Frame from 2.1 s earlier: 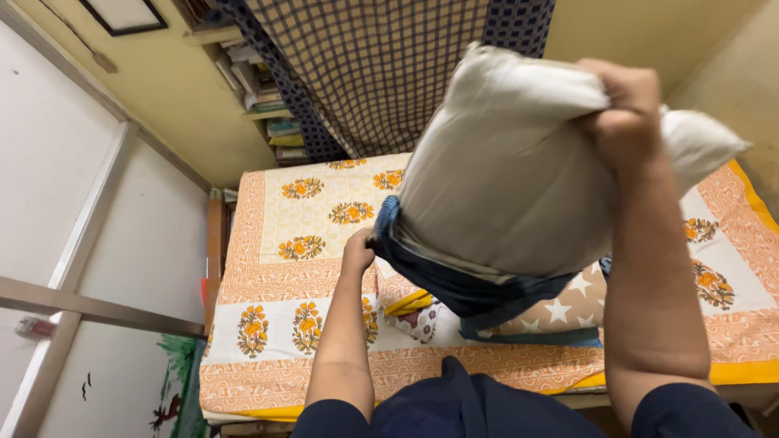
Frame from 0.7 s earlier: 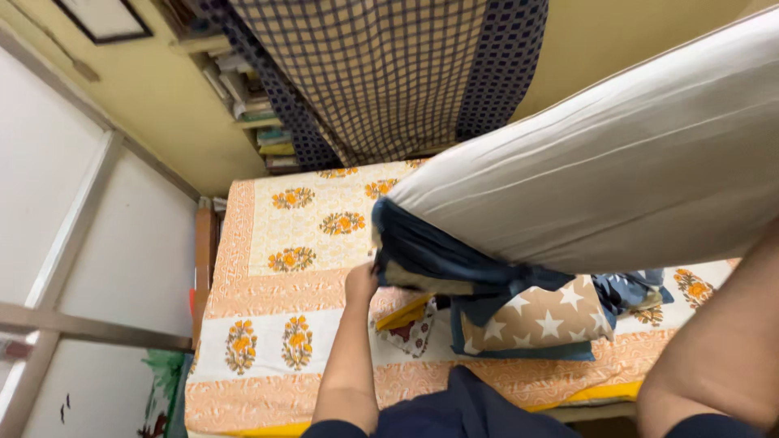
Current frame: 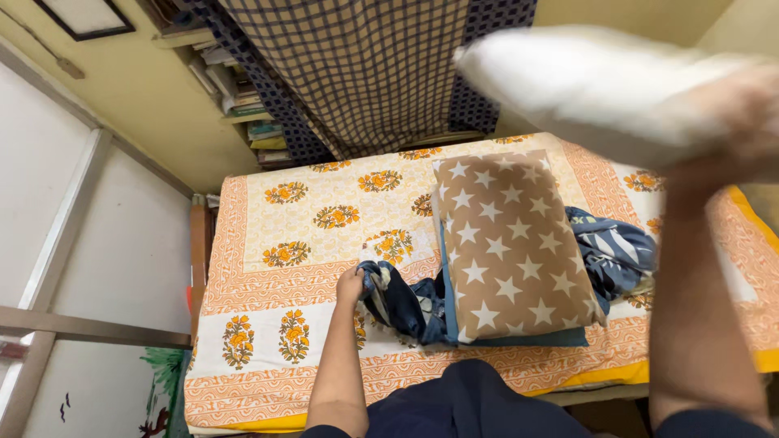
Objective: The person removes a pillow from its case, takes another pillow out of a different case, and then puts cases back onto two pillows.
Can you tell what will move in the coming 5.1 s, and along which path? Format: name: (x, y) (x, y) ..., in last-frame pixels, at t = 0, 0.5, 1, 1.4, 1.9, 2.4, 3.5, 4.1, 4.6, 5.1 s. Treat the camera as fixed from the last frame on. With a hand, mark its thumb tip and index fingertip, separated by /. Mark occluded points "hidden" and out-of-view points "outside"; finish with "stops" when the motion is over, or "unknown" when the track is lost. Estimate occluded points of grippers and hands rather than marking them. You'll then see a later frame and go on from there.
white pillow: (602, 95) (512, 228) stops
blue patterned pillowcase: (402, 302) (403, 300) (452, 262) (634, 174) (624, 245) stops
yellow-bordered floral pillowcase: (394, 249) (394, 249) (394, 249) (394, 249) (394, 249) (394, 249) (392, 240) (391, 226) (399, 245) (423, 223)
left hand: (364, 266)/(365, 275) (373, 259)/(377, 267) (461, 233)/(472, 237) (486, 254)/(492, 262) (431, 280)/(432, 283) (417, 306)/(410, 278) (398, 268)/(395, 267) (392, 214)/(390, 205) (375, 205)/(380, 202) (387, 229)/(367, 207)
right hand: (552, 158)/(541, 146) (527, 300)/(514, 289) (486, 287)/(493, 246) (715, 182)/(695, 168) (556, 243)/(565, 220) (480, 230)/(483, 205) (480, 228)/(479, 206) (403, 241)/(410, 207) (455, 196)/(450, 201) (510, 168)/(498, 159)

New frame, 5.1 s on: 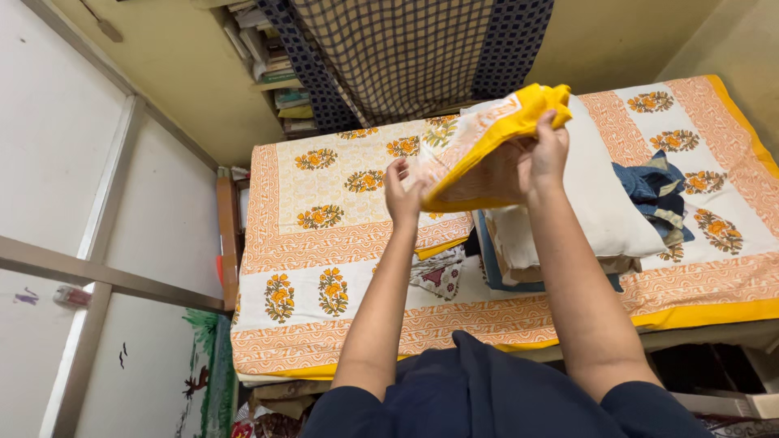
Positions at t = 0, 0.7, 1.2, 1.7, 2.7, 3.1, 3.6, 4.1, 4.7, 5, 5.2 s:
yellow-bordered floral pillowcase: (484, 152) (470, 119) (525, 145) (485, 155) (493, 164) (512, 164) (538, 99) (470, 177) (444, 162) (455, 185) (463, 192)
left hand: (425, 179)/(404, 158) (403, 166)/(410, 156) (364, 177)/(367, 171) (417, 150)/(427, 146) (460, 148)/(457, 141) (468, 164)/(468, 158) (420, 212)/(419, 201) (399, 150)/(416, 143) (439, 146)/(422, 128) (435, 146)/(421, 125) (444, 163)/(437, 157)
right hand: (557, 108)/(542, 102) (547, 95)/(532, 79) (704, 48)/(691, 29) (488, 115)/(489, 125) (485, 146)/(472, 163) (485, 132)/(474, 151) outside (450, 151)/(438, 136) (455, 135)/(457, 137) (449, 142)/(453, 149) (448, 147)/(448, 154)

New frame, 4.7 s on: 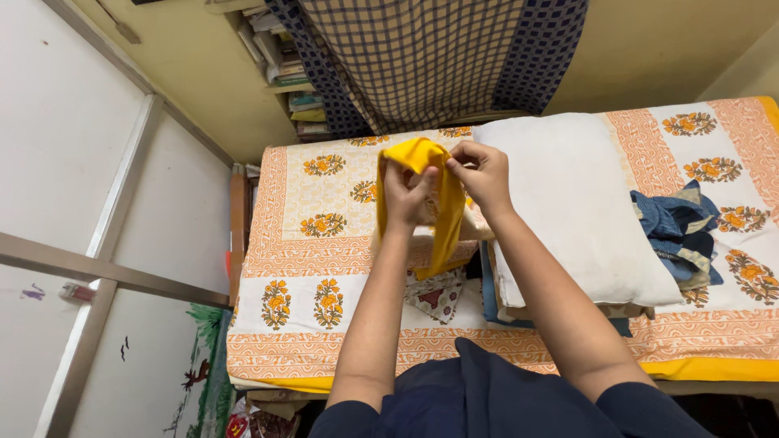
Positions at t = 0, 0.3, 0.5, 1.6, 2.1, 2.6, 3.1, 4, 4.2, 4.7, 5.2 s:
white pillow: (570, 209) (570, 209) (570, 209) (570, 209) (570, 209) (570, 209) (570, 209) (570, 209) (570, 209) (561, 191) (559, 221)
yellow-bordered floral pillowcase: (424, 201) (436, 224) (447, 227) (425, 196) (423, 148) (411, 146) (428, 235) (415, 185) (417, 187) (423, 184) (411, 170)
left hand: (432, 171)/(417, 150) (428, 170)/(414, 148) (441, 185)/(434, 178) (340, 193)/(334, 177) (368, 203)/(329, 186) (333, 182)/(300, 149) (375, 270)/(372, 246) (401, 226)/(397, 212) (415, 227)/(403, 216) (429, 228)/(427, 212) (426, 223)/(416, 199)
right hand: (449, 160)/(452, 162) (445, 164)/(450, 172) (445, 169)/(445, 177) (487, 196)/(470, 184) (491, 170)/(490, 161) (482, 147)/(472, 124) (478, 246)/(451, 240) (538, 200)/(536, 185) (568, 192)/(601, 171) (564, 187)/(624, 164) (582, 188)/(574, 176)

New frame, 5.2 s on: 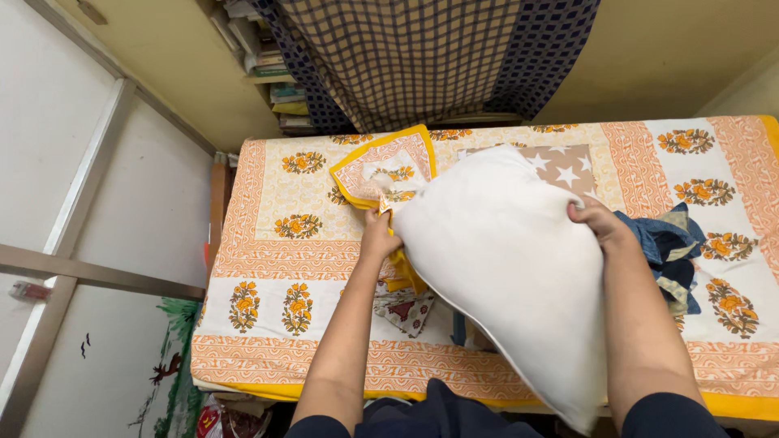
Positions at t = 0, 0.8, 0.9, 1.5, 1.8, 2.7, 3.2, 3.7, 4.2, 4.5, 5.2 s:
white pillow: (517, 268) (491, 335) (491, 340) (432, 336) (432, 319) (477, 310) (480, 310) (501, 304) (483, 305) (488, 305) (451, 289)
yellow-bordered floral pillowcase: (387, 180) (394, 193) (394, 198) (398, 196) (404, 199) (429, 207) (418, 206) (402, 213) (413, 226) (406, 241) (400, 202)
left hand: (400, 236)/(391, 211) (399, 278)/(399, 240) (395, 287)/(406, 250) (382, 246)/(406, 225) (355, 248)/(367, 222) (403, 284)/(387, 236) (405, 261)/(409, 236) (430, 265)/(457, 243) (400, 287)/(403, 257) (409, 306)/(407, 303) (389, 233)/(389, 233)
right hand: (563, 210)/(557, 196) (435, 270)/(450, 227) (429, 288)/(428, 255) (429, 279)/(415, 238) (455, 259)/(456, 215) (499, 222)/(509, 206) (412, 267)/(416, 227) (411, 232)/(412, 223) (477, 229)/(480, 213) (475, 228)/(472, 218) (468, 206)/(462, 202)

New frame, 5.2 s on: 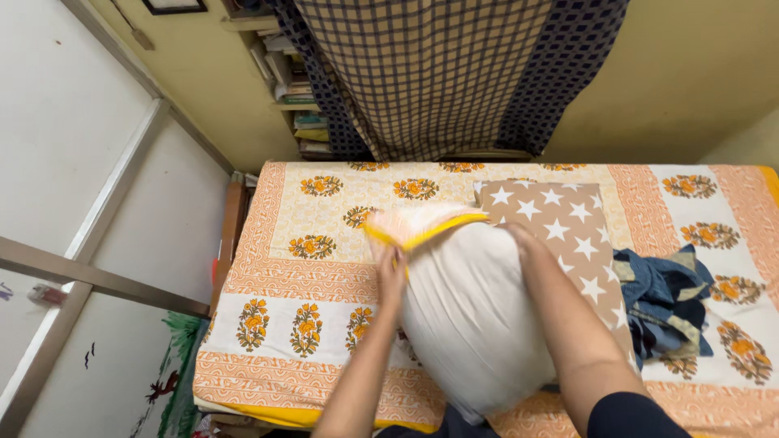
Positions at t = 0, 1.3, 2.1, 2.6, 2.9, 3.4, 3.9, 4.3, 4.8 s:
white pillow: (469, 310) (416, 354) (407, 330) (386, 345) (391, 329) (397, 341) (398, 327) (425, 209) (466, 179)
yellow-bordered floral pillowcase: (416, 225) (404, 262) (385, 221) (402, 255) (396, 243) (407, 262) (409, 254) (402, 257) (419, 239)
left hand: (404, 254)/(404, 254) (355, 332)/(361, 325) (391, 265)/(401, 266) (366, 335)/(367, 336) (351, 346)/(349, 348) (341, 319)/(341, 314) (358, 289)/(364, 286) (320, 194)/(331, 193) (337, 175)/(335, 170)
right hand: (482, 234)/(475, 230) (457, 285)/(464, 268) (439, 297)/(437, 288) (465, 316)/(465, 316) (493, 262)/(495, 264) (459, 289)/(462, 287) (466, 298)/(470, 288) (486, 204)/(487, 195) (517, 163)/(514, 157)

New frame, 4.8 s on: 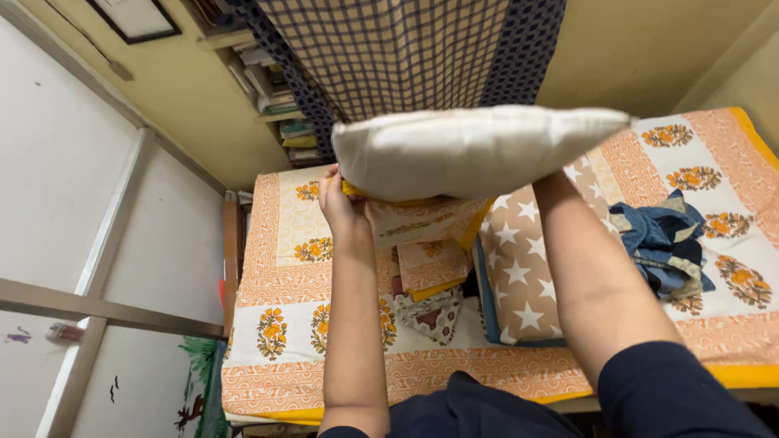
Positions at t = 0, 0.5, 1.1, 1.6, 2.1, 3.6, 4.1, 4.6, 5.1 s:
white pillow: (463, 156) (391, 118) (441, 254) (439, 256) (441, 196) (410, 173) (409, 159) (422, 227) (433, 241)
yellow-bordered floral pillowcase: (426, 221) (417, 228) (408, 279) (406, 274) (402, 249) (418, 234) (418, 215) (422, 221) (433, 234)
left hand: (339, 170)/(337, 165) (292, 181)/(292, 174) (345, 217)/(350, 210) (355, 218)/(361, 206) (351, 193)/(356, 188) (310, 187)/(308, 177) (298, 151)/(309, 158) (292, 190)/(303, 187) (314, 223)/(315, 206)
right hand: (508, 135)/(504, 130) (513, 146)/(509, 146) (470, 276)/(460, 268) (444, 275)/(445, 249) (441, 216)/(445, 196) (518, 174)/(502, 163) (521, 133)/(521, 121) (549, 187)/(546, 178) (553, 177)/(551, 180)

